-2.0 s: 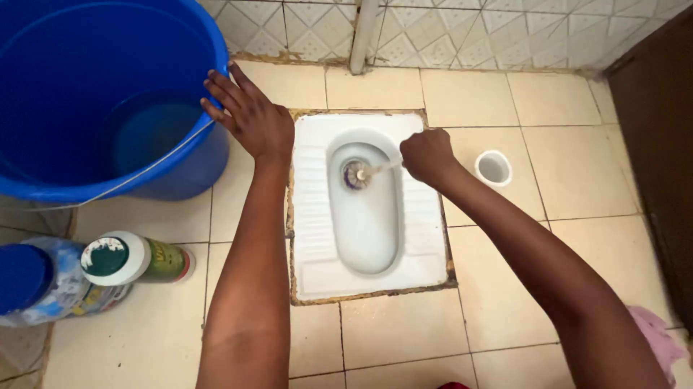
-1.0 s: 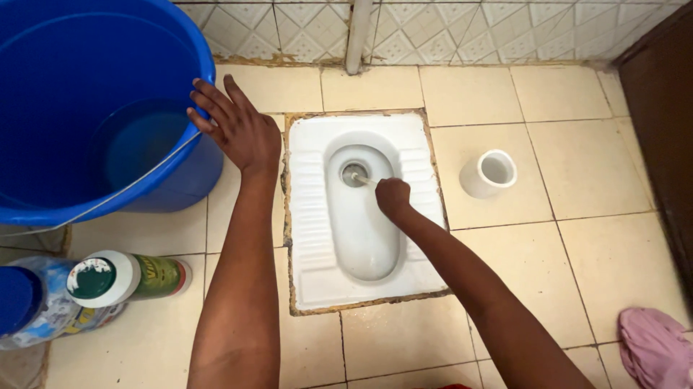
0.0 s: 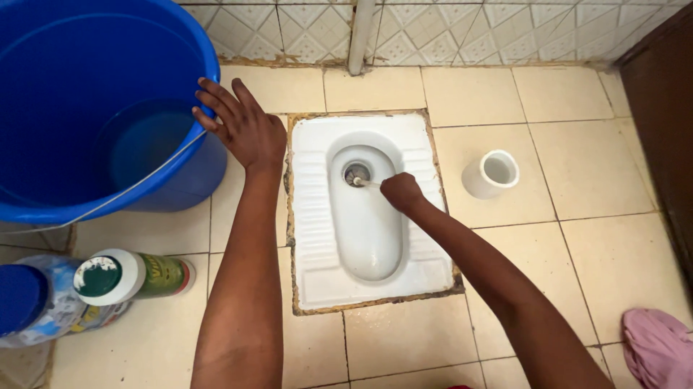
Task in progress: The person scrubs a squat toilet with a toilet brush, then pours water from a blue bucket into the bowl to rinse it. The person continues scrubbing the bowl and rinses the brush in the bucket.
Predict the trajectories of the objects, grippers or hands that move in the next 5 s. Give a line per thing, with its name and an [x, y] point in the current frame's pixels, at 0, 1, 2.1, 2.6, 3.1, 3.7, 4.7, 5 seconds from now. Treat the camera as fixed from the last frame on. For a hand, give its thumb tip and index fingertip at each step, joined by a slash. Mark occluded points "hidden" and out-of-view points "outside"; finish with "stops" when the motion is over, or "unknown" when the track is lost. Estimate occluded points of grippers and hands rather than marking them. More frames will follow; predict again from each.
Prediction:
white toilet brush: [366, 183] [367, 167] [368, 170] [378, 170] [370, 166] [368, 168] [368, 162] [376, 170]
right hand: [394, 190]/[394, 191] [391, 129]/[385, 141] [374, 161]/[378, 161] [438, 141]/[428, 149] [394, 130]/[395, 145] [369, 154]/[375, 160] [395, 147]/[399, 145] [405, 166]/[408, 166]

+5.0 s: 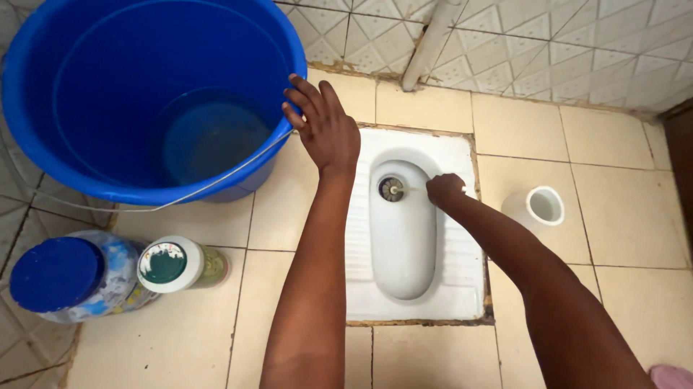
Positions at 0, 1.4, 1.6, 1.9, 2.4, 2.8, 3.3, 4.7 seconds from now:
right hand: [436, 190]/[438, 191] [432, 200]/[442, 210] [430, 198]/[435, 214] [440, 198]/[441, 218] [434, 197]/[444, 199] [420, 177]/[423, 172] [438, 197]/[440, 198] [405, 207]/[408, 211]

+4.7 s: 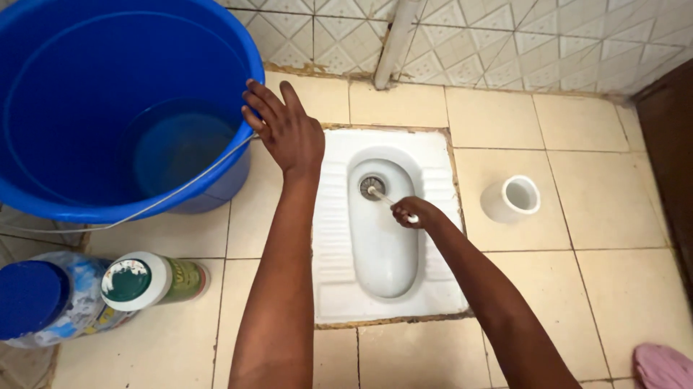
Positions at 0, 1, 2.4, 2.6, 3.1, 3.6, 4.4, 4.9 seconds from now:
white toilet brush: [382, 198] [378, 195] [387, 188] [387, 192] [389, 186] [382, 186] [387, 200] [386, 180]
right hand: [391, 205]/[394, 208] [387, 212]/[387, 211] [419, 186]/[399, 192] [411, 191]/[395, 194] [419, 182]/[401, 186] [392, 173]/[394, 171] [411, 216]/[403, 207] [410, 171]/[404, 176]

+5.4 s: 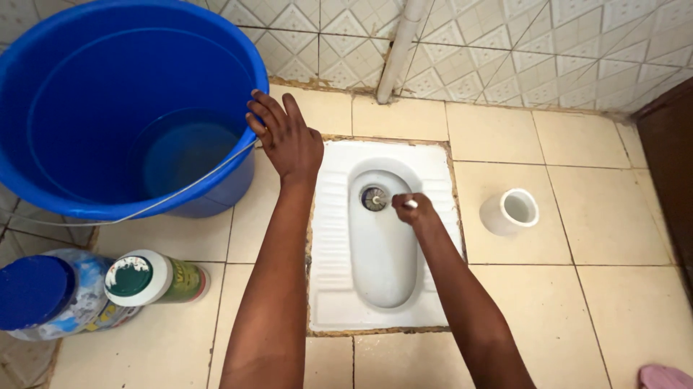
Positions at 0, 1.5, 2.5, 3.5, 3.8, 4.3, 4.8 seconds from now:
white toilet brush: [384, 201] [380, 213] [383, 208] [392, 205] [395, 191] [392, 192] [388, 207]
right hand: [408, 196]/[397, 199] [408, 228]/[402, 225] [402, 222]/[403, 222] [422, 203]/[416, 204] [429, 200]/[417, 194] [434, 197]/[419, 195] [415, 208]/[414, 211]

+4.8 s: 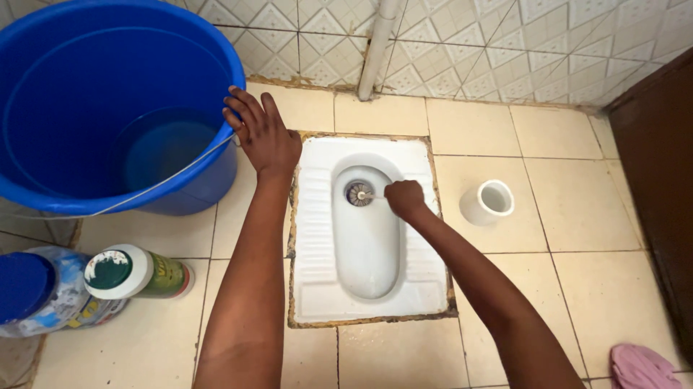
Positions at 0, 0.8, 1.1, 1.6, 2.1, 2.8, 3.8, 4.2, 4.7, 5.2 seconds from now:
left hand: [281, 131]/[258, 99] [280, 130]/[259, 101] [279, 130]/[258, 99] [277, 123]/[260, 94] [271, 117]/[257, 98] [272, 113]/[256, 96] [274, 112]/[256, 91] [277, 114]/[260, 91] [277, 118]/[263, 97] [274, 120]/[260, 95]
right hand: [397, 196]/[396, 200] [409, 186]/[400, 183] [395, 187]/[392, 187] [390, 180]/[394, 178] [394, 184]/[399, 185] [398, 191]/[400, 193] [393, 180]/[395, 179] [398, 176]/[400, 175] [403, 190]/[405, 192] [402, 194]/[400, 191]

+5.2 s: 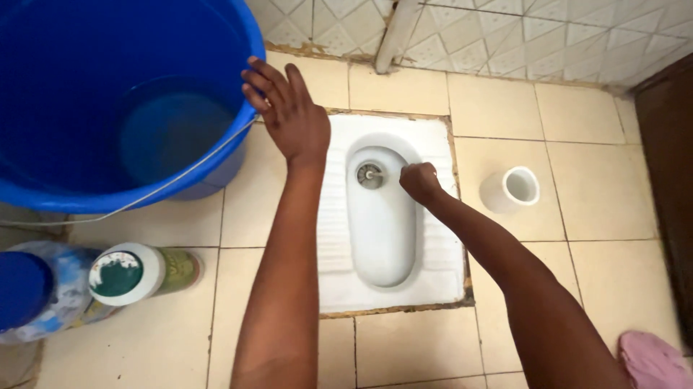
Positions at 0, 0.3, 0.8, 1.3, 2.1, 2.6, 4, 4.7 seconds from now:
white toilet brush: [382, 176] [381, 184] [379, 182] [382, 188] [369, 190] [378, 192] [383, 178] [381, 173]
left hand: [292, 100]/[278, 70] [297, 105]/[280, 71] [299, 108]/[281, 76] [295, 108]/[277, 74] [307, 107]/[282, 64] [299, 108]/[278, 70] [298, 102]/[277, 61] [296, 98]/[276, 60]
right hand: [417, 179]/[416, 176] [401, 187]/[403, 189] [385, 190]/[381, 199] [402, 210]/[400, 206] [369, 209]/[373, 197] [392, 221]/[392, 219] [411, 181]/[406, 181] [407, 160]/[406, 164]

